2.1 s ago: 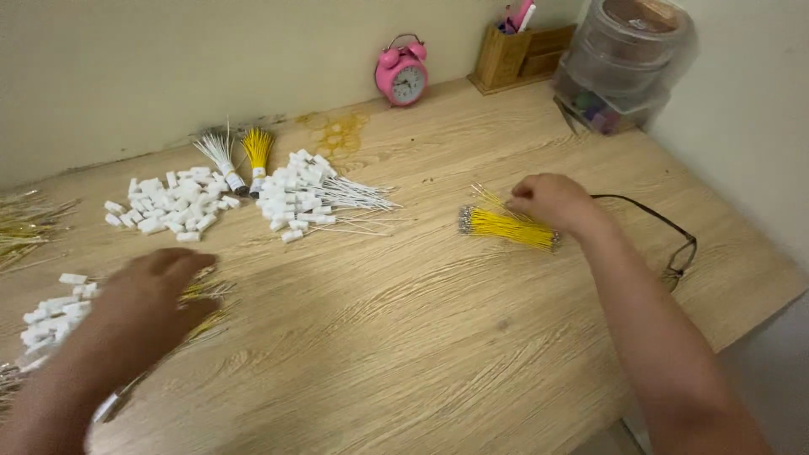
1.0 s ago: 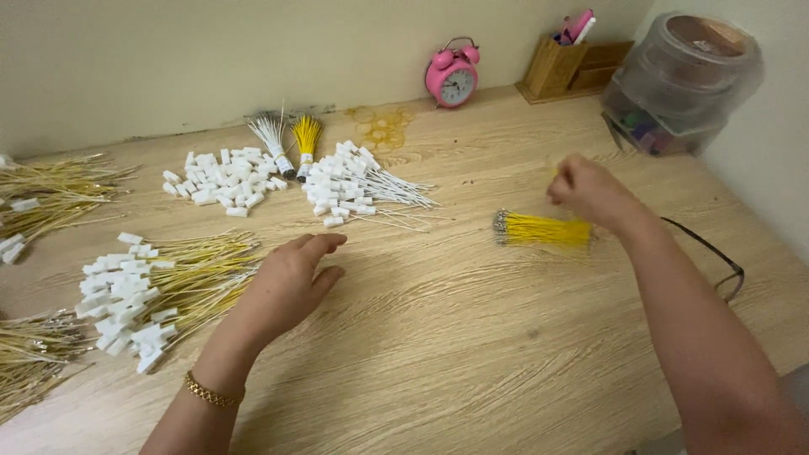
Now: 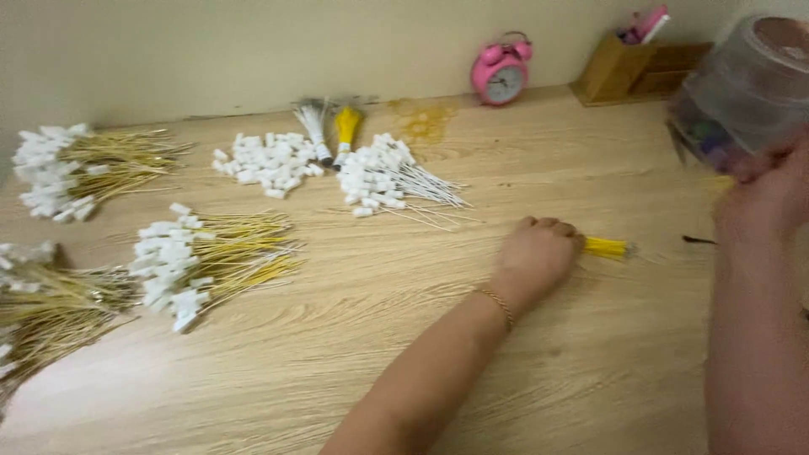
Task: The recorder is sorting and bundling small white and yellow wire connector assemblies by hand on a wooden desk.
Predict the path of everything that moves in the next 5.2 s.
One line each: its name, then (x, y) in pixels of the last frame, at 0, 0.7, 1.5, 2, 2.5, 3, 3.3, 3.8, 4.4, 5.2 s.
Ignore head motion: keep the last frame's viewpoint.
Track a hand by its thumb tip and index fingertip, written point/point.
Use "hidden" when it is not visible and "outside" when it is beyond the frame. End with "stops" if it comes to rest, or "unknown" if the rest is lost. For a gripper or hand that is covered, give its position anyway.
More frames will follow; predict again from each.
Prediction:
small bunch of yellow wires: (726, 185) (496, 159) (481, 197) (476, 206) (473, 208) (473, 211) (469, 214) (455, 217) (468, 208) (456, 202)
white connector with wire: hidden hidden (418, 205) (423, 210) (420, 211) (420, 215) (421, 220) (415, 224) (397, 297) (369, 314)
left hand: (569, 253)/(574, 245) (375, 224)/(366, 214) (408, 205)/(420, 193) (408, 207)/(423, 201) (404, 206)/(417, 199) (405, 209)/(421, 205) (407, 210)/(423, 206) (404, 215)/(416, 211) (388, 294)/(396, 291) (372, 213)/(370, 205)
right hand: (807, 145)/(780, 146) (496, 167)/(491, 176) (459, 207)/(458, 202) (456, 215)/(459, 207) (454, 217)/(459, 206) (455, 220)/(459, 212) (450, 226)/(449, 219) (441, 228)/(446, 225) (452, 223)/(443, 227) (446, 210)/(445, 211)

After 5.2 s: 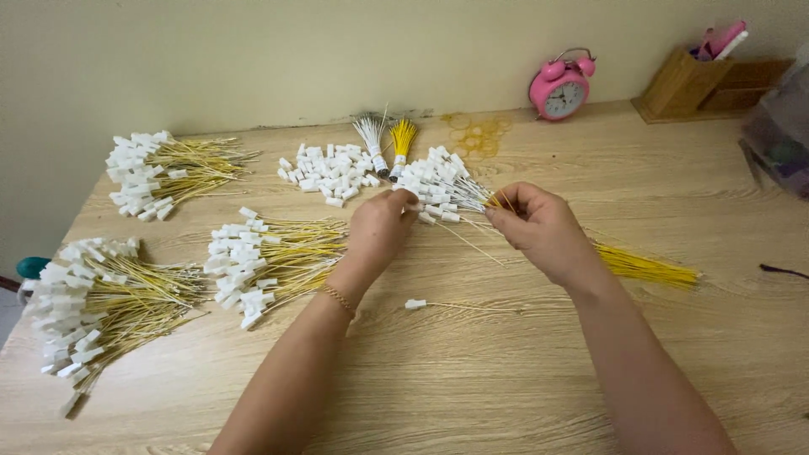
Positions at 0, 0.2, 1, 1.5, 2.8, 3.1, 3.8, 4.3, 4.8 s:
small bunch of yellow wires: (498, 202) (489, 208) (488, 213) (489, 214) (542, 163) (516, 178) (494, 202) (485, 217) (499, 210)
white connector with wire: (412, 206) (426, 213) (440, 220) (441, 220) (422, 274) (415, 289) stops
white connector with wire: hidden hidden hidden hidden (420, 222) (421, 220) (449, 215) stops
left hand: (414, 212)/(413, 204) (432, 222)/(434, 208) (432, 219)/(441, 210) (428, 220)/(438, 210) (421, 275)/(424, 273) (414, 240)/(419, 228) (436, 230)/(441, 217) (449, 217)/(454, 213) (447, 222)/(450, 205)
right hand: (488, 210)/(487, 211) (476, 217)/(475, 219) (469, 221)/(471, 220) (469, 221)/(472, 221) (525, 178)/(510, 190) (516, 181)/(515, 185) (482, 210)/(478, 214) (468, 223)/(474, 223) (474, 218)/(475, 221)

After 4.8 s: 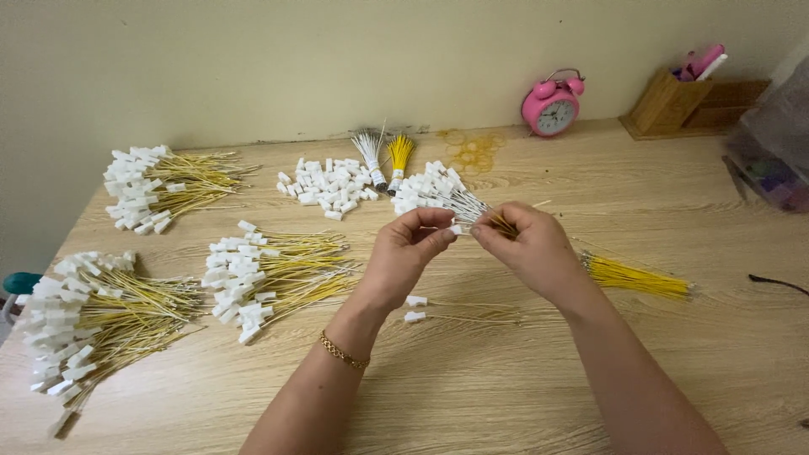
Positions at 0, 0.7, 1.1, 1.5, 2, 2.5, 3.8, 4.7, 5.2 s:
small bunch of yellow wires: (499, 224) (495, 234) (494, 229) (489, 228) (516, 205) (511, 208) (488, 234) (483, 237) (500, 215)
white connector with wire: (458, 229) (461, 241) (459, 238) (460, 236) (436, 252) hidden (419, 292) stops
white connector with wire: hidden hidden hidden hidden hidden (449, 216) (451, 238) (458, 241) (428, 268)
left hand: (449, 235)/(452, 219) (455, 242)/(459, 226) (450, 238)/(454, 224) (448, 234)/(452, 221) (437, 262)/(441, 253) (456, 236)/(458, 227) (441, 238)/(446, 229) (445, 234)/(454, 231) (430, 271)/(430, 270)
right hand: (475, 231)/(476, 234) (475, 247)/(488, 242) (476, 237)/(482, 242) (474, 237)/(483, 242) (507, 207)/(501, 220) (495, 210)/(494, 209) (475, 243)/(483, 237) (472, 245)/(477, 240) (494, 216)/(485, 221)

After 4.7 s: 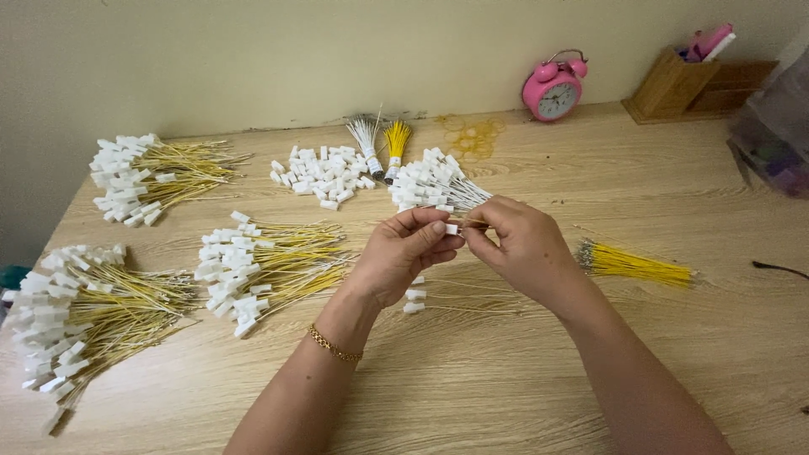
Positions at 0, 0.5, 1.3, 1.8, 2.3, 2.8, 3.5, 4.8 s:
small bunch of yellow wires: (477, 225) (494, 202) (482, 219) (478, 223) (487, 216) (480, 220) (480, 224) (501, 189)
white connector with wire: (451, 229) (420, 258) (413, 275) stops
white connector with wire: hidden (425, 227) (435, 216) (448, 223) (443, 220) (443, 224) (444, 223) (424, 258)
left hand: (437, 222)/(447, 219) (423, 260)/(424, 259) (437, 224)/(439, 216) (445, 227)/(448, 228) (430, 213)/(443, 217) (430, 210)/(446, 219) (427, 207)/(444, 215) (438, 213)/(450, 203)
right hand: (465, 233)/(470, 227) (488, 203)/(479, 208) (470, 222)/(474, 221) (460, 230)/(466, 226) (471, 220)/(475, 219) (463, 225)/(468, 222) (461, 228)/(470, 226) (496, 191)/(498, 196)

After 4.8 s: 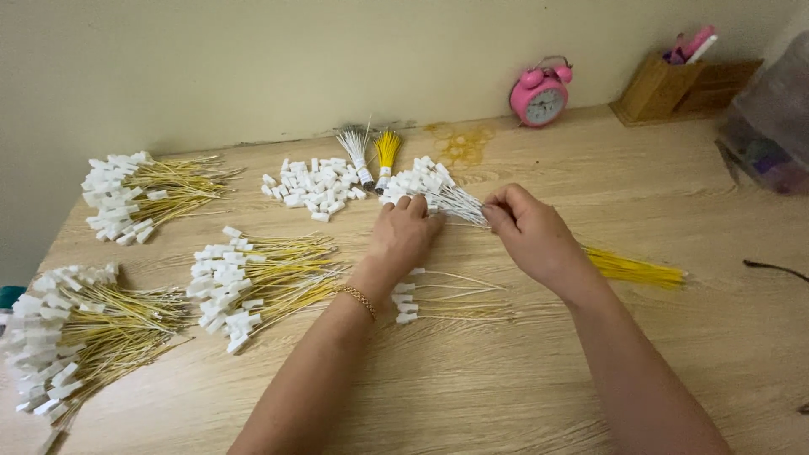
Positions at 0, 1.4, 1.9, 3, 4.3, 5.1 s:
small bunch of yellow wires: (493, 206) (463, 240) (461, 244) hidden hidden hidden
small bunch of yellow wires: hidden hidden hidden hidden (601, 253) (675, 191)
white connector with wire: hidden (439, 244) (436, 245) (435, 246) hidden (424, 263)
white connector with wire: hidden hidden hidden hidden (450, 233) (529, 216)
left hand: (431, 230)/(442, 218) (428, 246)/(437, 234) (424, 245)/(433, 234) (422, 248)/(428, 240) (451, 237)/(448, 229) (537, 224)/(534, 211)
right hand: (488, 209)/(491, 214) (456, 244)/(461, 241) (452, 251)/(458, 250) (444, 243)/(450, 247) (608, 258)/(612, 252) (677, 200)/(667, 201)

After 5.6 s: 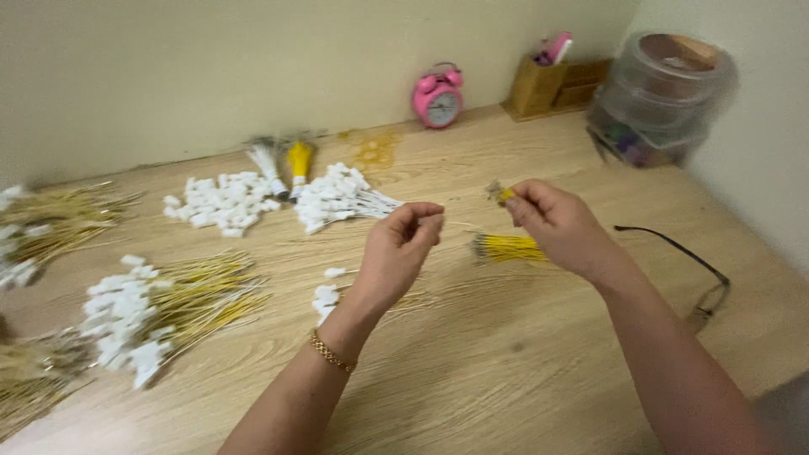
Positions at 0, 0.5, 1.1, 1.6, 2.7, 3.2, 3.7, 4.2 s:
small bunch of yellow wires: (507, 195) (403, 243) (394, 255) (390, 256) (380, 264) (386, 259) (395, 256) (381, 264)
white connector with wire: (437, 212) (386, 245) (358, 264) (363, 270) (358, 272) stops
left hand: (437, 220)/(442, 215) (381, 251)/(385, 250) (339, 265)/(356, 259) (343, 270)/(357, 263) (336, 269)/(351, 266) stops
right hand: (510, 205)/(508, 207) (404, 252)/(406, 252) (376, 265)/(382, 266) (374, 270)/(383, 274) (369, 276)/(377, 271) (371, 273)/(382, 272) (378, 268)/(391, 269) (370, 279)/(379, 272)

